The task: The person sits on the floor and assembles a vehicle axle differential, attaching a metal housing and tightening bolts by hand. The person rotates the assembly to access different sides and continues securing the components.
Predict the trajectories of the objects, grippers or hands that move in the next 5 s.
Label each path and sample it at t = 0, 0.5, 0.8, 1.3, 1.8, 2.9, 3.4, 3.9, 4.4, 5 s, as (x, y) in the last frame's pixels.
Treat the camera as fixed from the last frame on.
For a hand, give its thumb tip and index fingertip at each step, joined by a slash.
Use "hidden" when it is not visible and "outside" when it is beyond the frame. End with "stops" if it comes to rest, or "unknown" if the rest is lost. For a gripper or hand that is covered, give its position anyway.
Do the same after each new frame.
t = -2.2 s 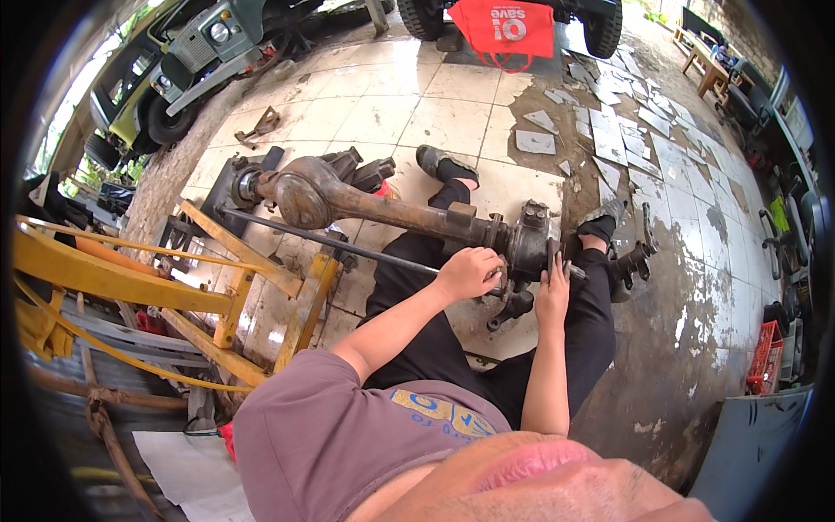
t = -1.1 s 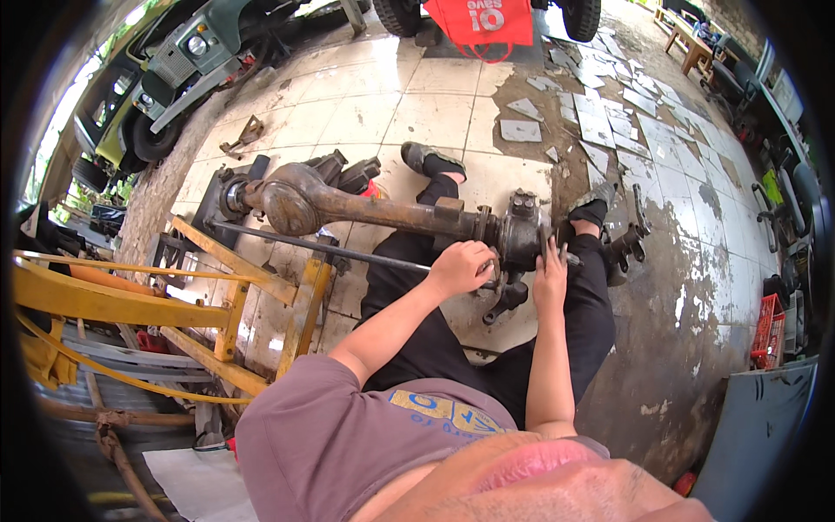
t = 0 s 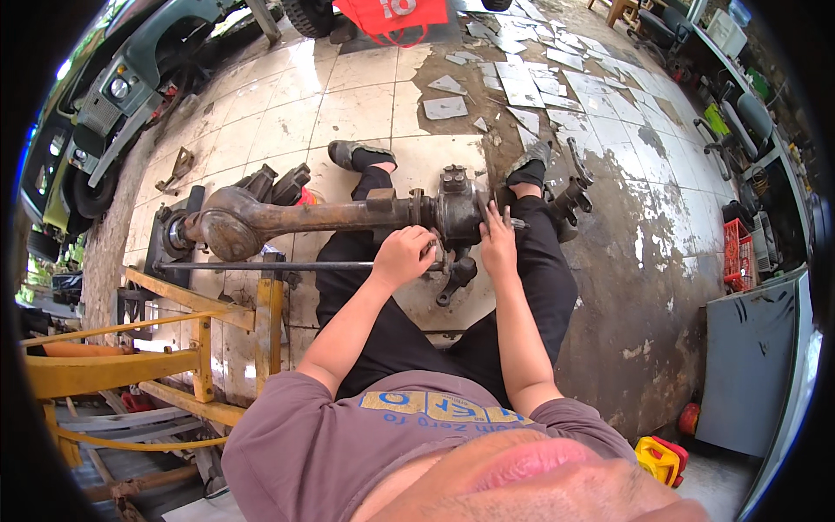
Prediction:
right hand: (481, 229)/(486, 210) (483, 224)/(486, 205) (484, 223)/(487, 205) (477, 229)/(482, 212) (475, 227)/(479, 210) (501, 218)/(504, 206) (481, 230)/(483, 225) (481, 228)/(484, 218) stops

